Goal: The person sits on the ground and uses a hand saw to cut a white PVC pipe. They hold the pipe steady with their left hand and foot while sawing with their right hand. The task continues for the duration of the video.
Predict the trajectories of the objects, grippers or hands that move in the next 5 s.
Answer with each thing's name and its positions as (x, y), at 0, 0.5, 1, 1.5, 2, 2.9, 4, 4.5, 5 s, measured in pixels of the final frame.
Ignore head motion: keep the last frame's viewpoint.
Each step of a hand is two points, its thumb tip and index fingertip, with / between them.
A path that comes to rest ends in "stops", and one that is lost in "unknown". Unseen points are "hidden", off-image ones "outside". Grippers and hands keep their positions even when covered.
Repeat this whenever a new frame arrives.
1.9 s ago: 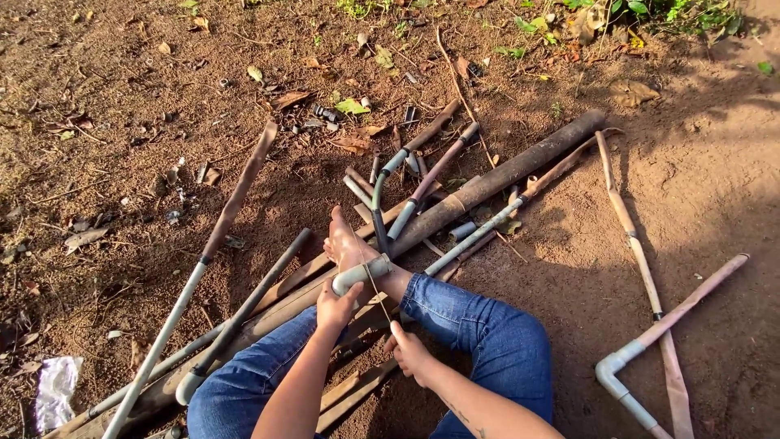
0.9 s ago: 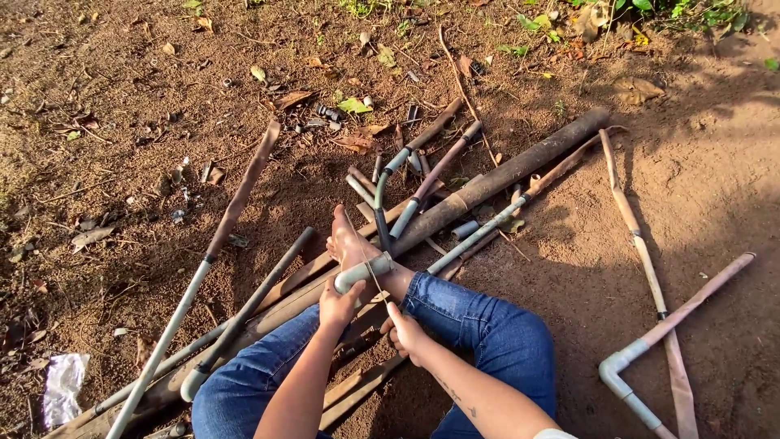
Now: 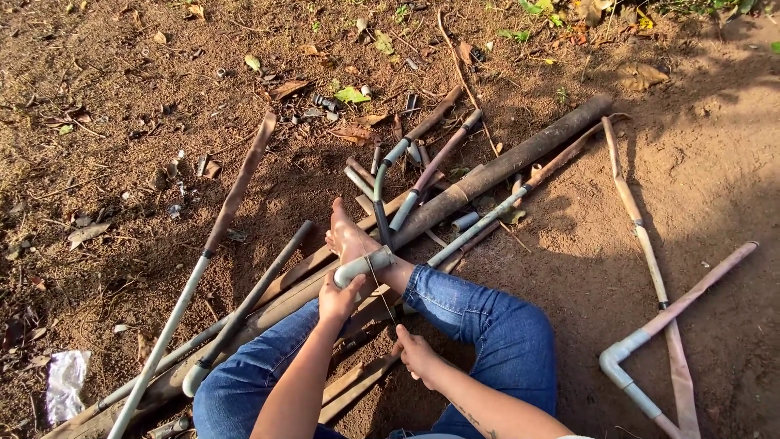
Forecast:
thin hand saw blade: (383, 295) (381, 295) (378, 284) (371, 268) (367, 258) (382, 289) (382, 289) (382, 286) (377, 272)
right hand: (400, 324)/(392, 354) (399, 324)/(392, 353) (396, 328)/(390, 344) (392, 304)/(387, 331) (395, 298)/(389, 329) (402, 320)/(393, 351) (401, 317)/(394, 348) (399, 327)/(392, 343) (398, 303)/(390, 334)

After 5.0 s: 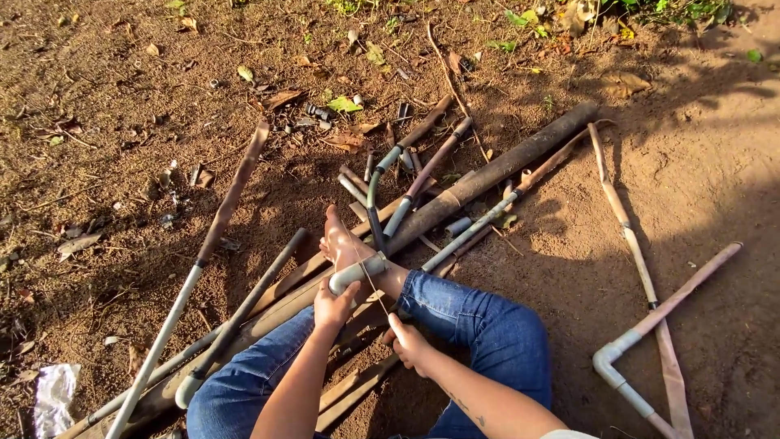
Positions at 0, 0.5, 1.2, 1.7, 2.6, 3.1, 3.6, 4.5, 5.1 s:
thin hand saw blade: (372, 282) (363, 268) (371, 292) (369, 288) (359, 275) (368, 285) (372, 296) (371, 298) (373, 304)
right hand: (394, 312)/(386, 344) (387, 305)/(380, 334) (392, 328)/(384, 351) (391, 318)/(383, 349) (385, 307)/(378, 338) (391, 316)/(383, 344) (393, 324)/(385, 354) (389, 331)/(381, 356) (393, 335)/(382, 364)

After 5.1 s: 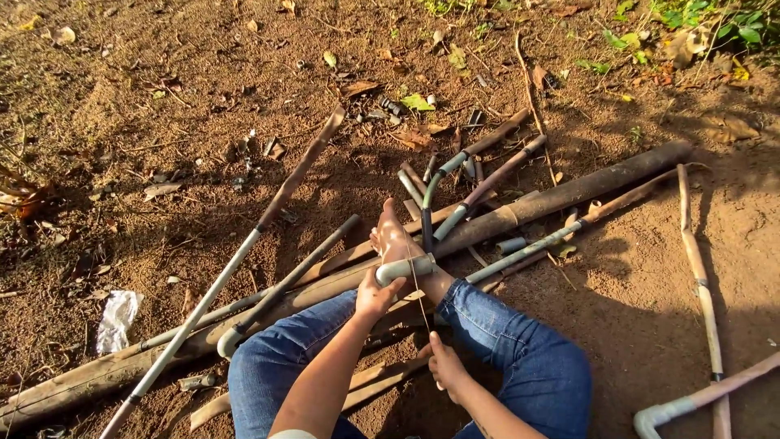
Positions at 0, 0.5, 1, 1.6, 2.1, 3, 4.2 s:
thin hand saw blade: (420, 298) (415, 277) (414, 273) (411, 264) (408, 256) (420, 294) (419, 283)
right hand: (435, 332)/(418, 358) (432, 314)/(418, 341) (433, 311)/(418, 339) (430, 302)/(415, 331) (429, 297)/(414, 327) (436, 328)/(423, 357) (435, 320)/(421, 350)

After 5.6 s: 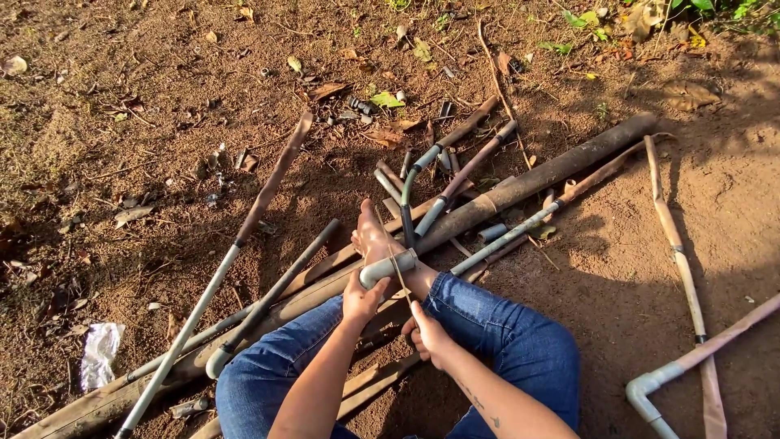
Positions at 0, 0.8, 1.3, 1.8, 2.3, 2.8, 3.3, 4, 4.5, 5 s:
thin hand saw blade: (397, 267) (406, 293) (406, 296) (406, 293) (398, 274) (412, 275) (425, 267) (410, 281) (402, 263) (400, 262)
left hand: (386, 281)/(369, 274) (386, 282)/(370, 274) (386, 280)/(370, 273) (386, 284)/(369, 274) (388, 283)/(370, 275) (402, 283)/(378, 275) (395, 275)/(374, 269) (390, 264)/(375, 265) (383, 260)/(370, 261) (395, 267)/(377, 268)
right hand: (417, 302)/(406, 333) (423, 326)/(413, 356) (423, 328)/(412, 359) (422, 325)/(409, 354) (419, 312)/(404, 342) (429, 306)/(417, 334) (437, 334)/(435, 340) (435, 324)/(436, 300) (442, 326)/(437, 292) (439, 322)/(429, 288)

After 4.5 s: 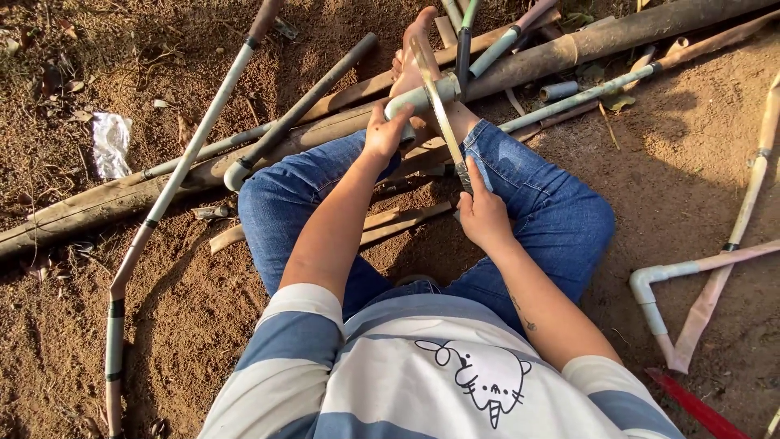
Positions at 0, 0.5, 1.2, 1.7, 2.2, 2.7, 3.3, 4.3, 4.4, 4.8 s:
short pale gray PVC pipe with elbow: (423, 98) (426, 103) (427, 107) (428, 112) (427, 116) (431, 109) stops
thin hand saw blade: (440, 112) (438, 111) (434, 96) (429, 90) (431, 100) (443, 103) (440, 101) (445, 127) (442, 104) (445, 126)
left hand: (416, 104)/(398, 102) (428, 116)/(405, 112) (429, 121)/(406, 113) (430, 124)/(409, 112) (427, 130)/(406, 118) (435, 120)/(412, 105) (434, 125)/(412, 111) (425, 125)/(414, 110) stops
right hand: (468, 195)/(472, 157) (466, 190)/(464, 150) (460, 183)/(457, 144) (450, 173)/(446, 134) (448, 189)/(449, 150) (456, 191)/(458, 149) (453, 190)/(457, 148) (454, 207)/(464, 166) (452, 194)/(461, 151) (452, 212)/(463, 170)

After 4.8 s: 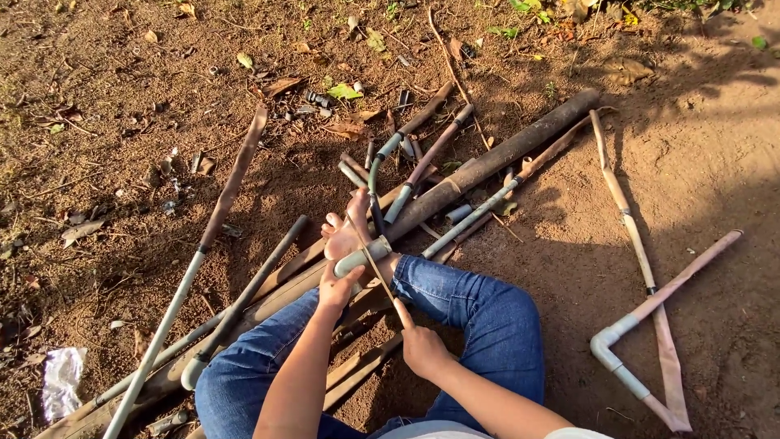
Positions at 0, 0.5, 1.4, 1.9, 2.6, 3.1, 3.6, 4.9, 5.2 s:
thin hand saw blade: (374, 263) (372, 259) (357, 236) (359, 238) (362, 238) (357, 236) (362, 242) (361, 241) (370, 254)
right hand: (405, 332)/(401, 293) (401, 324)/(395, 288) (395, 303)/(387, 266) (394, 307)/(387, 269) (390, 303)/(382, 269) (390, 301)/(382, 269) (395, 310)/(391, 272) (392, 307)/(383, 273) (402, 322)/(397, 285)

